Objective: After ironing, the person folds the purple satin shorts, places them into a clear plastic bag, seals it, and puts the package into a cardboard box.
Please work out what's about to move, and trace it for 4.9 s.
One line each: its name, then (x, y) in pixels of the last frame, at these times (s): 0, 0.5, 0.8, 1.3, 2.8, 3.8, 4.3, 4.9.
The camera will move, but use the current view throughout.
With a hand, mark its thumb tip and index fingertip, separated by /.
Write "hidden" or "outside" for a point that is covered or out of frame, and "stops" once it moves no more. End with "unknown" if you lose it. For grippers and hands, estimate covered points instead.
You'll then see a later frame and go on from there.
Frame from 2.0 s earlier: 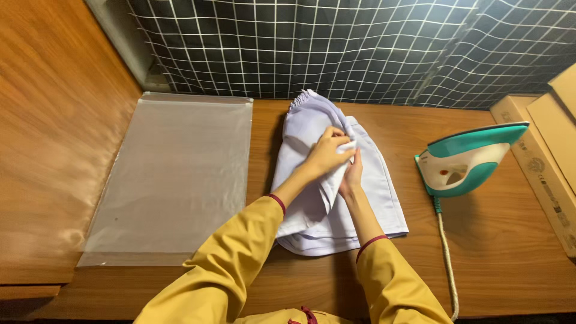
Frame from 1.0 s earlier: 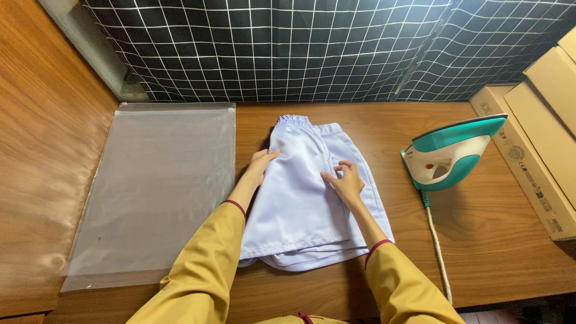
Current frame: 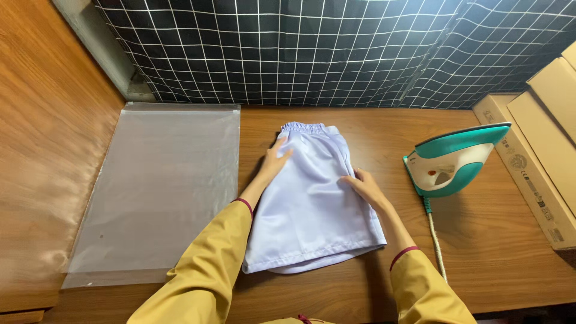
purple satin shorts: (312, 198) (315, 199) (317, 203) (306, 198) (316, 172) (325, 166) stops
left hand: (297, 154)/(291, 138) (292, 144)/(287, 145) (303, 151)/(283, 146) (289, 154)/(272, 152) (270, 183)/(261, 184) (249, 163)/(254, 161) (258, 160)/(255, 155) (235, 178)/(244, 173)
right hand: (341, 179)/(348, 179) (345, 162)/(352, 165) (358, 163)/(362, 167) (349, 166)/(354, 169) (340, 181)/(349, 169) (328, 188)/(335, 174) (328, 188)/(336, 174) (335, 187)/(342, 173)

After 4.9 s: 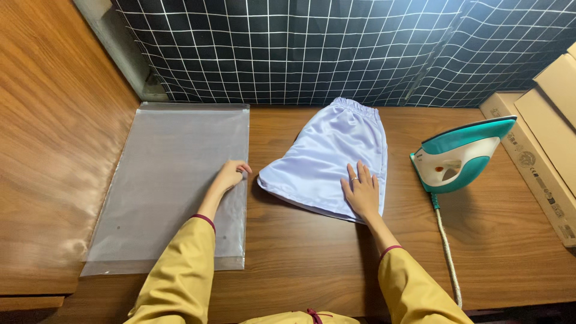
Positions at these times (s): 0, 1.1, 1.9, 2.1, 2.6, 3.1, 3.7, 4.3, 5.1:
purple satin shorts: (333, 162) (331, 162) (343, 175) stops
clear plastic zip bag: (176, 183) (176, 183) (177, 183) (177, 185) (263, 174) (249, 176) (257, 159) (234, 163) (242, 171)
left hand: (245, 172)/(254, 167) (303, 169)/(293, 153) (239, 174)/(233, 174) (246, 157)/(233, 172) (312, 167)/(305, 171) (301, 190)/(313, 186) (274, 176)/(272, 180) (300, 178)/(287, 181) (326, 176)/(324, 178)
right hand: (342, 181)/(349, 168) (337, 186)/(344, 170) (350, 194)/(353, 176) (351, 195)/(353, 176) (360, 162)/(349, 161) (320, 147)/(331, 148) (343, 156)/(346, 160) (299, 189)/(301, 189) (323, 160)/(320, 150)

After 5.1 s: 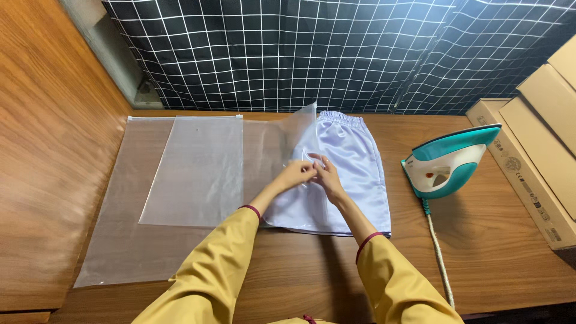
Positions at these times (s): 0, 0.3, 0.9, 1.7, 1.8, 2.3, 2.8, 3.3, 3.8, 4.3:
purple satin shorts: (337, 176) (337, 176) (337, 176) (337, 176) (337, 176) (337, 176) (337, 176) (333, 178) (355, 196) (362, 202)
clear plastic zip bag: (234, 171) (232, 186) (232, 203) (208, 200) (208, 204) (199, 201) (190, 189) (170, 205) (189, 203) (198, 200)
left hand: (319, 179)/(316, 181) (297, 127)/(297, 111) (315, 146)/(316, 140) (274, 110)/(275, 113) (267, 111)/(267, 112) (287, 150)/(286, 158) (250, 129)/(251, 133) (260, 157)/(252, 159) (283, 173)/(274, 177) (283, 172)/(280, 178)
right hand: (316, 163)/(312, 154) (312, 182)/(308, 177) (312, 139)/(313, 141) (293, 172)/(295, 178) (293, 175)/(294, 180) (292, 174)/(294, 181) (287, 191)/(288, 200) (298, 165)/(325, 153) (326, 204)/(324, 183) (289, 188)/(306, 154)

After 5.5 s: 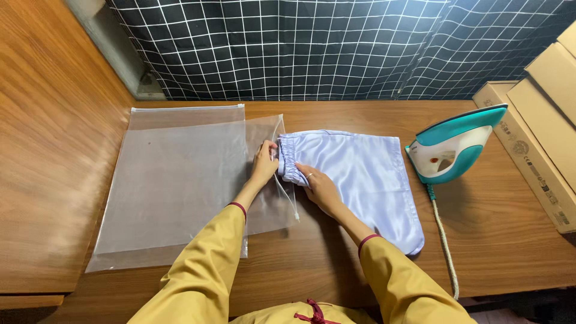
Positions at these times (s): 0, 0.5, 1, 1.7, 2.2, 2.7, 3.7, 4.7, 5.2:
purple satin shorts: (356, 180) (352, 176) (341, 172) (325, 173) (322, 174) (321, 173) (313, 212) (300, 229) (325, 229)
clear plastic zip bag: (198, 183) (197, 181) (196, 174) (202, 173) (213, 153) (211, 155) (235, 139) (237, 151) (303, 141)
left hand: (278, 158)/(276, 148) (288, 157)/(288, 153) (284, 156)/(284, 156) (293, 160)/(295, 153) (303, 161)/(306, 147) (268, 167)/(256, 150) (283, 183)/(298, 176) (209, 176)/(194, 185) (275, 148)/(271, 133)
right hand: (305, 185)/(296, 166) (300, 196)/(287, 177) (299, 187)/(295, 172) (297, 185)/(297, 169) (293, 183)/(293, 172) (322, 174)/(332, 159) (342, 155)/(346, 151) (314, 149)/(317, 150) (369, 174)/(374, 179)

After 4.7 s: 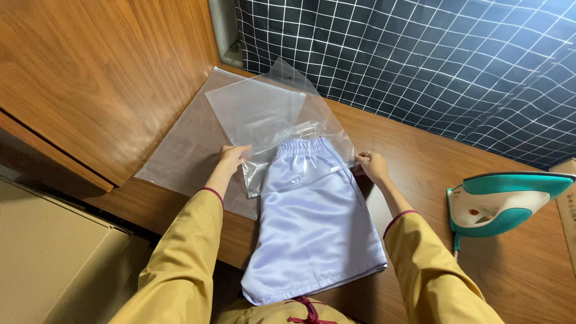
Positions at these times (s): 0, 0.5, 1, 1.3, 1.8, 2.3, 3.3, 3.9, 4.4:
purple satin shorts: (311, 221) (333, 229) (331, 234) (331, 234) (333, 234) (345, 185) (336, 167) (340, 161) (346, 166)
clear plastic zip bag: (284, 131) (345, 142) (353, 144) (354, 153) (356, 159) (351, 141) (359, 139) (357, 140) (362, 141)
left hand: (252, 142)/(237, 146) (317, 139)/(318, 125) (313, 149)/(303, 147) (303, 168)/(300, 168) (321, 198)/(321, 186) (323, 148)/(319, 119) (374, 163)/(376, 152) (315, 156)/(313, 155) (311, 135)/(308, 132)
right hand: (353, 154)/(356, 157) (397, 198)/(401, 204) (394, 215)/(399, 222) (400, 231)/(408, 237) (389, 235)/(399, 237) (400, 179)/(405, 182) (387, 202)/(386, 205) (384, 195)/(399, 192) (344, 175)/(341, 169)

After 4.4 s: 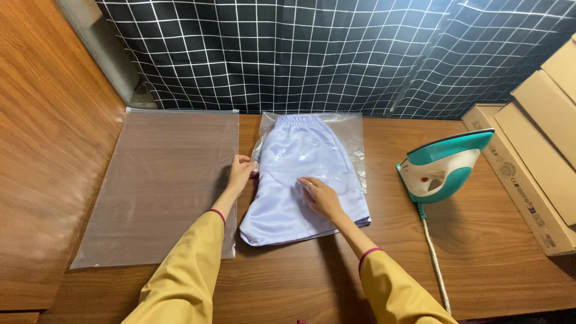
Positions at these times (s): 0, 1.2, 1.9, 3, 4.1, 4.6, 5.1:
purple satin shorts: (304, 180) (321, 185) (320, 179) (320, 182) (319, 173) stops
clear plastic zip bag: (311, 151) (313, 157) (314, 155) (315, 167) (313, 165) (314, 165) (317, 165)
left hand: (258, 161)/(255, 158) (278, 164)/(271, 166) (270, 173)/(269, 184) (270, 204)/(269, 195) (265, 189)/(248, 182) (285, 179)/(270, 181) (265, 173)/(256, 178)
right hand: (306, 191)/(300, 186) (294, 184)/(297, 170) (292, 159)/(310, 147) (368, 204)/(378, 197) (358, 207)/(376, 194) (356, 209)/(358, 203) (360, 206)/(361, 202)

